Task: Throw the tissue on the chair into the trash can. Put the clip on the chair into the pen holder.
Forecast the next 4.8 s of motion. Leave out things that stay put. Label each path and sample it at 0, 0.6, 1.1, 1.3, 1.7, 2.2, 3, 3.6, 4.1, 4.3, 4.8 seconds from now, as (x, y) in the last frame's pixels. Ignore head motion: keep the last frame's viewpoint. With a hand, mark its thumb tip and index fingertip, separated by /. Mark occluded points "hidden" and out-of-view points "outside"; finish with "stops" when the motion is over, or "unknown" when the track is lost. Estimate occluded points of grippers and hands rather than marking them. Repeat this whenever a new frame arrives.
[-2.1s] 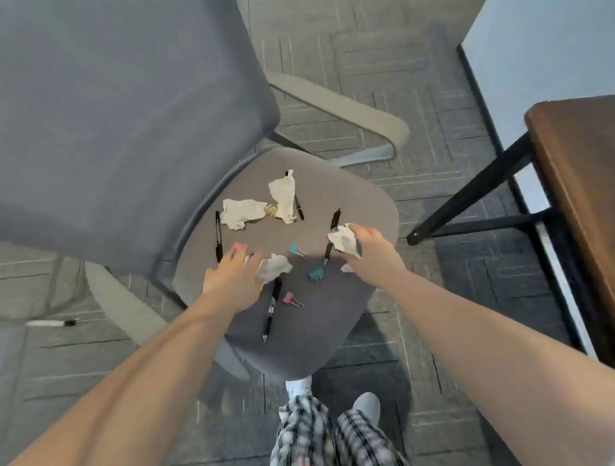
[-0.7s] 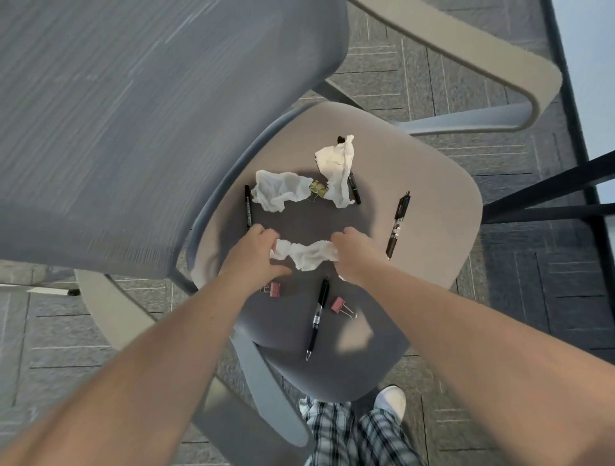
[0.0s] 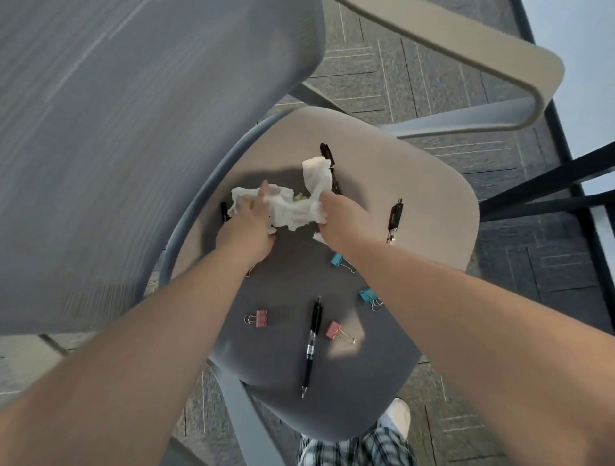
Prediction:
crumpled white tissue: (318, 237) (366, 235) (531, 369) outside outside outside hidden hidden hidden hidden hidden
crumpled white tissue: (293, 213) (327, 207) (467, 286) (533, 382) outside outside outside outside outside hidden hidden
crumpled white tissue: (317, 178) (404, 183) (569, 331) outside outside hidden hidden hidden hidden hidden hidden
left hand: (268, 230)/(265, 184) (284, 213)/(279, 215) (447, 294)/(438, 281) (550, 403)/(546, 379) outside outside outside outside outside outside/(539, 446) (347, 356)/(368, 301)
right hand: (324, 215)/(323, 205) (380, 213)/(387, 211) (567, 345)/(564, 331) outside outside outside outside outside outside outside (397, 366)/(417, 312)

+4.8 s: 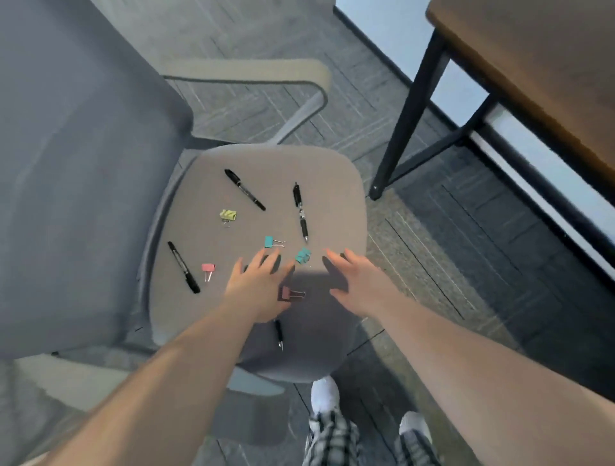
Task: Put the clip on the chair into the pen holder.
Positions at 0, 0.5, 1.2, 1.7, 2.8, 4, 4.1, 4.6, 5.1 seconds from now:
pink binder clip: (287, 293) (287, 293) (287, 293) (284, 291) hidden hidden hidden (474, 191) outside
teal binder clip: (270, 242) (270, 242) (270, 242) (270, 242) (272, 242) (289, 238) (298, 231) (460, 189) outside
yellow binder clip: (228, 215) (228, 215) (228, 215) (228, 215) (232, 215) (253, 238) (258, 234) (383, 171) outside
left hand: (291, 297)/(293, 255) (235, 317)/(236, 280) (234, 308)/(233, 298) (219, 278)/(211, 252) (221, 221)/(227, 202) (248, 245)/(253, 234) (251, 239)/(257, 229) (379, 174)/(388, 165) outside
right hand: (330, 289)/(328, 247) (299, 277)/(289, 247) (292, 279)/(293, 269) (285, 290)/(284, 284) (264, 244)/(270, 231) (284, 237)/(291, 234) (293, 230)/(299, 230) (450, 187)/(462, 185) outside

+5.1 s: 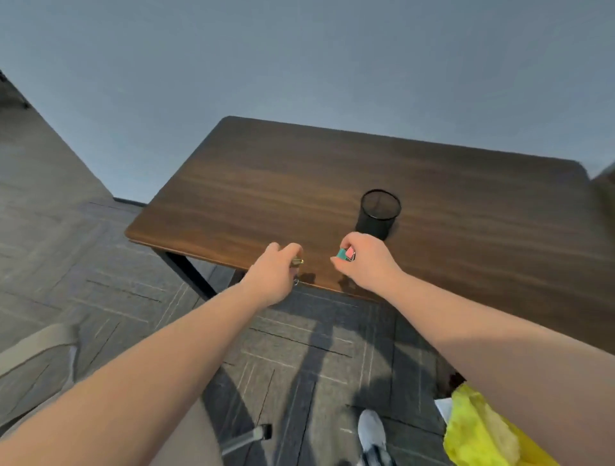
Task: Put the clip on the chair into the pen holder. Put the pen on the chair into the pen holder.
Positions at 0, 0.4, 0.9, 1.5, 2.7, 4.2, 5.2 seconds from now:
pink binder clip: (351, 253) (412, 192) (413, 182) (390, 187) hidden hidden hidden
teal binder clip: (342, 254) (403, 195) (405, 186) (383, 192) hidden hidden hidden
yellow binder clip: (297, 260) (373, 204) (384, 198) hidden hidden hidden hidden
black click pen: hidden hidden hidden hidden hidden (108, 438) outside
left hand: (294, 264)/(301, 255) (372, 206)/(375, 197) (382, 197)/(385, 192) (382, 207)/(375, 193) (271, 271)/(258, 238) outside outside
right hand: (331, 257)/(339, 249) (394, 194)/(401, 188) (399, 186)/(403, 179) (379, 194)/(382, 188) (287, 254)/(287, 233) (117, 444)/(121, 421) outside/(46, 460)

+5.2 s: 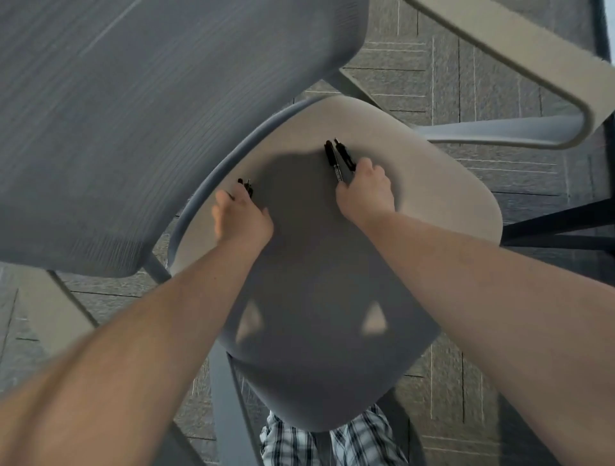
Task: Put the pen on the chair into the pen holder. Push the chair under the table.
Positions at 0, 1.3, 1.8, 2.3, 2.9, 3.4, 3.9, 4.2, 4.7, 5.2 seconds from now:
black click pen: (248, 190) (459, 247) outside hidden hidden hidden hidden hidden hidden hidden
black click pen: (346, 158) (532, 296) outside hidden hidden hidden hidden hidden hidden hidden
black marker pen: (240, 185) (502, 266) outside hidden hidden hidden hidden hidden hidden hidden
black marker pen: (334, 163) (556, 311) outside hidden hidden hidden hidden hidden hidden hidden
left hand: (263, 205)/(236, 191) (462, 275)/(469, 273) outside unknown
right hand: (346, 182)/(357, 175) (536, 334)/(544, 342) outside unknown

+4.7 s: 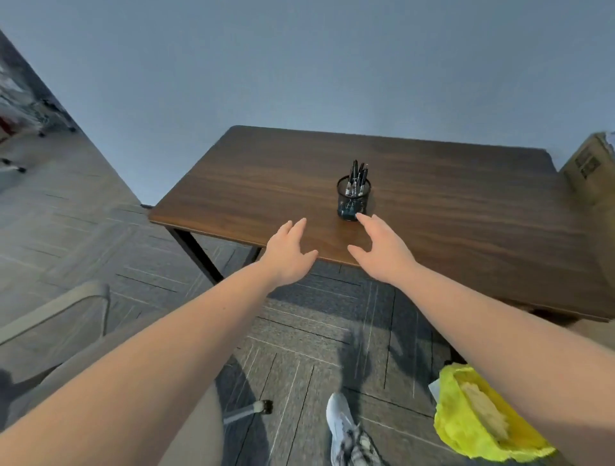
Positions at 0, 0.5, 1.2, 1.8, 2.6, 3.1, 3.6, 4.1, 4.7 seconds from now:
gray office chair: (86, 384) (86, 384) (86, 384) (86, 384) (86, 384) (95, 425) (123, 428) (164, 410) (228, 395)
left hand: (316, 248)/(302, 217) (273, 378)/(247, 329) outside outside outside outside outside outside outside
right hand: (348, 243)/(358, 211) (314, 352)/(316, 300) outside outside unknown

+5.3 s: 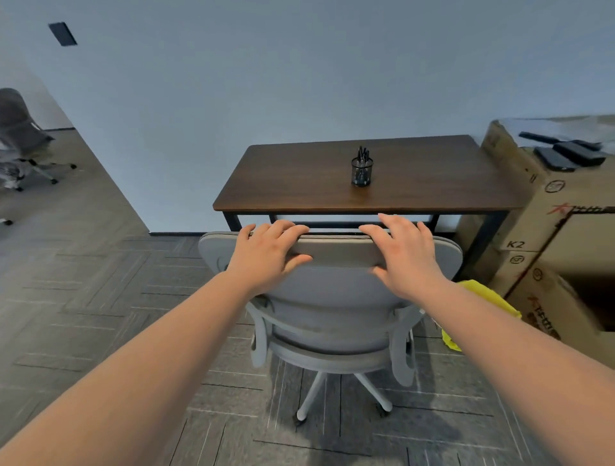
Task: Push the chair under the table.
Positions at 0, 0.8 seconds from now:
gray office chair: (330, 307) (363, 276)
left hand: (311, 254)/(303, 231) (363, 208)/(366, 181)
right hand: (371, 265)/(364, 224) (423, 219)/(418, 175)

